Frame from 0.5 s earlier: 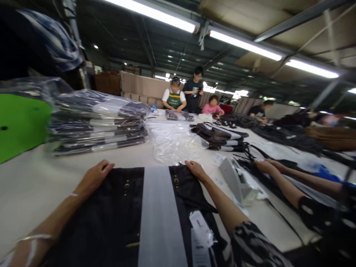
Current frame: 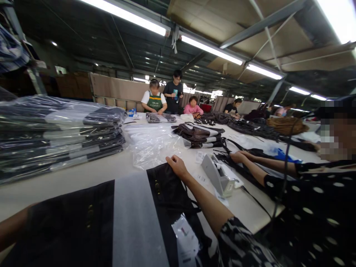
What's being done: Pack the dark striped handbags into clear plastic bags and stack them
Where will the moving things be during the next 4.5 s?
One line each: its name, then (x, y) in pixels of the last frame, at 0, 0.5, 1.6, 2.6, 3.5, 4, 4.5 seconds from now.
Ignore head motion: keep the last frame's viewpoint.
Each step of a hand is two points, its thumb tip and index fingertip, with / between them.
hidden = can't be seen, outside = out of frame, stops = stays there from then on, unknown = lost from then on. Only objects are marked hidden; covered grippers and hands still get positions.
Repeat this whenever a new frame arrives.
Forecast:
dark handbag with white paper band: (122, 230) (130, 247) (137, 240) (139, 242) (138, 217) (147, 205) (149, 203)

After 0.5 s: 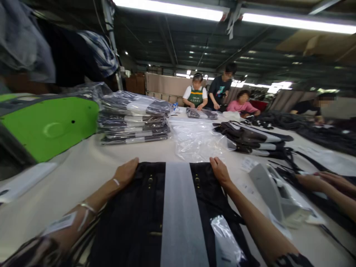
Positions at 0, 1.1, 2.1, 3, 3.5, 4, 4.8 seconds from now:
dark handbag with white paper band: (172, 219) (177, 216) (178, 218) (178, 198) (183, 191) (184, 190) (174, 196)
left hand: (136, 170)/(136, 168) (127, 156)/(123, 165) (136, 185)/(138, 186) (140, 185)/(150, 177) unknown

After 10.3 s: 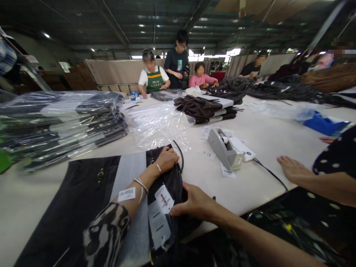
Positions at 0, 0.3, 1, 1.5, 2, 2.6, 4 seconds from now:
dark handbag with white paper band: (114, 208) (123, 207) (135, 210) (141, 209) (144, 211) (139, 206) (146, 204)
left hand: (175, 161)/(174, 164) (174, 154)/(176, 156) (147, 145)/(150, 137) (103, 170)/(109, 168) (101, 162)/(102, 170) (95, 155)/(98, 161) (114, 169)/(112, 162)
right hand: (172, 214)/(173, 195) (186, 191)/(185, 190) (149, 152)/(154, 141) (158, 150)/(161, 146) (161, 144)/(167, 148) (164, 137)/(171, 142) (181, 201)/(179, 181)

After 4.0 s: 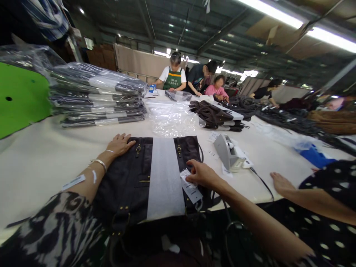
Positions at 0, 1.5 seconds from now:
right hand: (188, 180)/(187, 165) (183, 251)/(181, 251)

